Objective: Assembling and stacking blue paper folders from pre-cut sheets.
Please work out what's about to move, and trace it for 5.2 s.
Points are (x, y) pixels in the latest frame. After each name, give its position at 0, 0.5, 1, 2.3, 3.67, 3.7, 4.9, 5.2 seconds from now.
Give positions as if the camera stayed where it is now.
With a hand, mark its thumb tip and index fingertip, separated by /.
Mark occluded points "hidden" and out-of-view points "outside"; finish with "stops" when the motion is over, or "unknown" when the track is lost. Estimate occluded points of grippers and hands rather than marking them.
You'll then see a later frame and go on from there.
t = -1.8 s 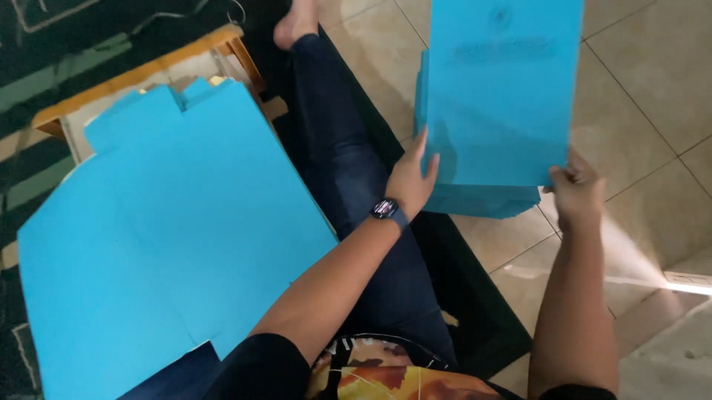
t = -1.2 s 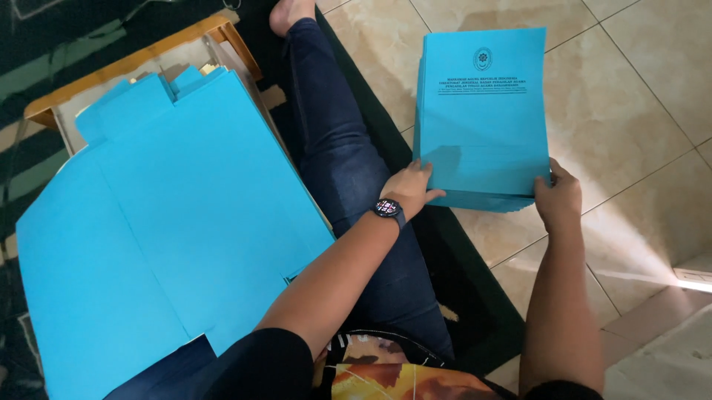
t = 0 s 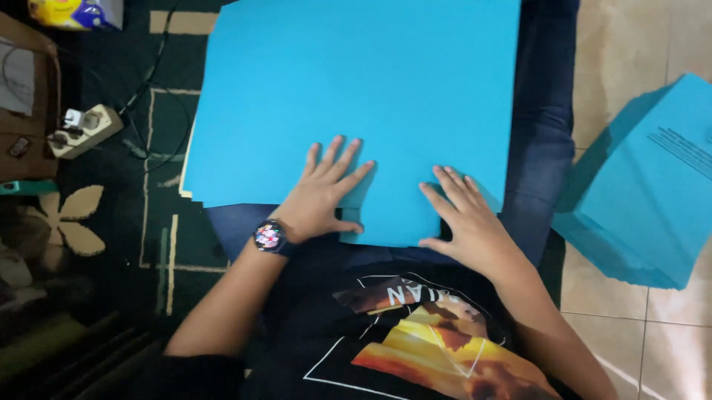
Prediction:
blue paper folder: (362, 94) (353, 99) (349, 94) (357, 79) (329, 87) (329, 87) (398, 112) (387, 117)
left hand: (356, 231)/(372, 161) (374, 222)/(375, 171) (371, 161)/(362, 160) (397, 175)/(415, 150) (396, 193)/(419, 180) (397, 194)/(419, 180) (329, 125)/(338, 113) (328, 109)/(326, 88)
right hand: (423, 241)/(419, 184) (419, 248)/(410, 197) (433, 166)/(441, 154) (426, 178)/(415, 164) (456, 36)/(472, 1) (455, 30)/outside (497, 98)/(512, 60) (456, 108)/(469, 68)

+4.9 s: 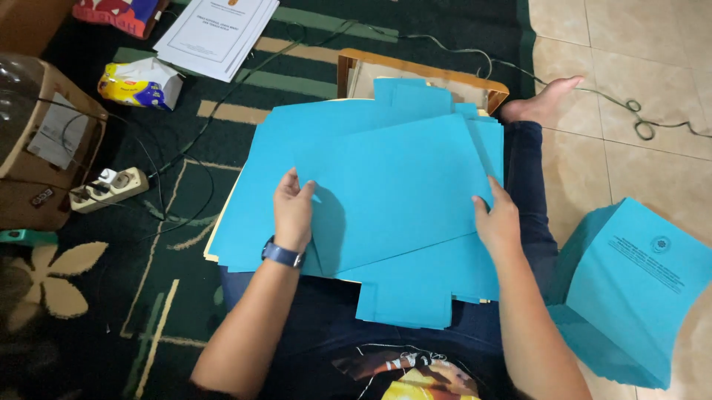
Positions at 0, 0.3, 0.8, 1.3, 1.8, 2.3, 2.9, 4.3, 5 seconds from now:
blue paper folder: (398, 194) (389, 198) (393, 199) (402, 198) (410, 195) (415, 200) (656, 263) (639, 280) (631, 277)
left hand: (350, 198)/(356, 189) (347, 186)/(345, 170) (350, 190)/(333, 162) (353, 190)/(330, 162) (387, 249)/(372, 193) (406, 248)/(423, 236) (613, 262)/(616, 237) (563, 315)/(576, 294) (378, 308)/(402, 244)
right hand: (476, 191)/(485, 165) (444, 195)/(453, 167) (415, 152)/(432, 122) (376, 176)/(378, 141) (473, 226)/(493, 197) (557, 251)/(583, 229) (711, 358)/outside (670, 339)/(700, 334) (428, 317)/(424, 256)

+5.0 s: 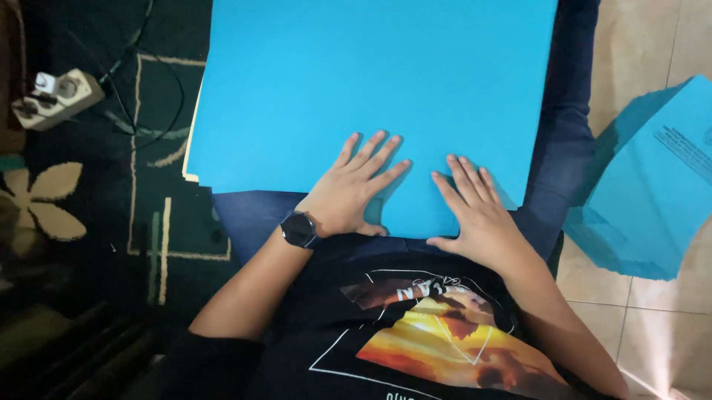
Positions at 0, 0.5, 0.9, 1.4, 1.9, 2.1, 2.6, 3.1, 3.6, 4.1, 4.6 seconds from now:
blue paper folder: (373, 87) (370, 86) (365, 78) (374, 73) (368, 68) (359, 68) (347, 75) (340, 76) (341, 74) (448, 154) (415, 112)
left hand: (377, 234)/(407, 161) (396, 211)/(397, 205) (390, 149)/(389, 132) (410, 180)/(411, 132) (409, 171)/(423, 153) (419, 177)/(436, 146) (392, 203)/(420, 169) (403, 206)/(431, 196) (394, 205)/(433, 203) (309, 188)/(325, 188) (327, 99)/(314, 40)
right hand: (434, 242)/(433, 174) (428, 229)/(430, 184) (452, 165)/(475, 135) (407, 220)/(432, 167) (454, 188)/(451, 162) (439, 181)/(434, 172) (460, 192)/(471, 146) (466, 114)/(487, 75) (497, 101)/(502, 75) (551, 147)/(580, 114) (509, 106)/(526, 76)

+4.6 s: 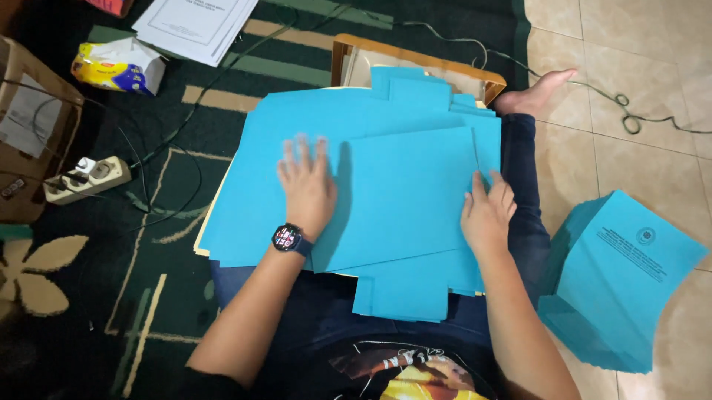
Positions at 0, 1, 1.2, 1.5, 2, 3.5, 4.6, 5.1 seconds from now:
blue paper folder: (395, 198) (414, 207) (422, 208) (430, 205) (429, 202) (623, 285) (603, 267) (603, 267)
left hand: (328, 182)/(323, 142) (362, 213)/(351, 177) (364, 285)/(375, 226) (340, 253)/(362, 238) (349, 268)/(367, 248) (542, 317)/(541, 294) (360, 302)/(383, 239) (366, 293)/(388, 236)
right hand: (466, 194)/(475, 174) (462, 232)/(481, 202) (467, 251)/(489, 219) (497, 267)/(513, 237) (505, 271)/(514, 248) (614, 348)/(633, 346) (457, 281)/(460, 253) (407, 320)/(399, 261)

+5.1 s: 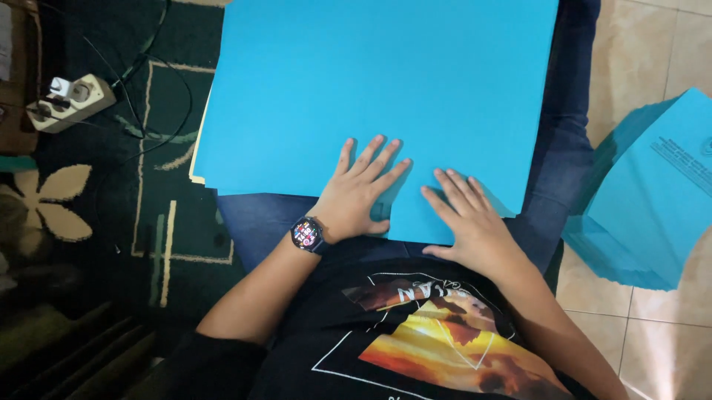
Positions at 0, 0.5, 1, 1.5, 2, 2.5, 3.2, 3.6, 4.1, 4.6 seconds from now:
blue paper folder: (378, 94) (376, 89) (374, 85) (365, 84) (383, 71) (358, 75) (328, 82) (331, 80) (361, 85) (443, 126)
left hand: (383, 223)/(408, 159) (409, 178)/(402, 170) (403, 149)/(394, 131) (401, 194)/(414, 158) (411, 178)/(427, 165) (391, 179)/(423, 162) (409, 196)/(427, 185) (413, 194)/(429, 184) (370, 210)/(408, 208) (318, 129)/(322, 123)
right hand: (428, 250)/(421, 188) (464, 188)/(467, 168) (418, 216)/(427, 172) (418, 211)/(418, 170) (460, 177)/(445, 154) (561, 177)/(538, 153) (434, 181)/(444, 140) (474, 20)/outside (561, 126)/(589, 88) (556, 128)/(576, 102)

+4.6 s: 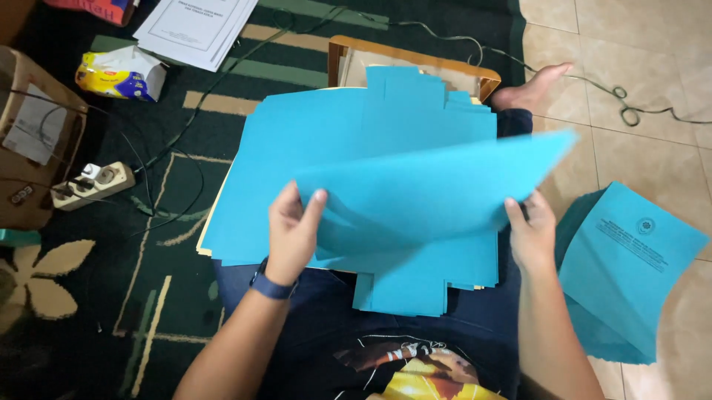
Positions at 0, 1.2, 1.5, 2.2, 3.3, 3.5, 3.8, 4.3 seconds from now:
blue paper folder: (417, 200) (405, 195) (403, 194) (420, 190) (661, 285) (642, 279) (632, 280) (627, 274)
left hand: (325, 191)/(328, 188) (352, 175)/(329, 147) (347, 178)/(322, 151) (391, 249)/(403, 231) (573, 314)/(564, 276) (553, 320)/(556, 281) (557, 316)/(553, 282) (554, 311)/(547, 280)
right hand: (503, 203)/(514, 184) (439, 142)/(455, 116) (453, 192)/(471, 162) (534, 219)/(527, 190) (667, 359)/(669, 346) (651, 353)/(658, 340) (634, 351)/(650, 348) (626, 346)/(644, 345)

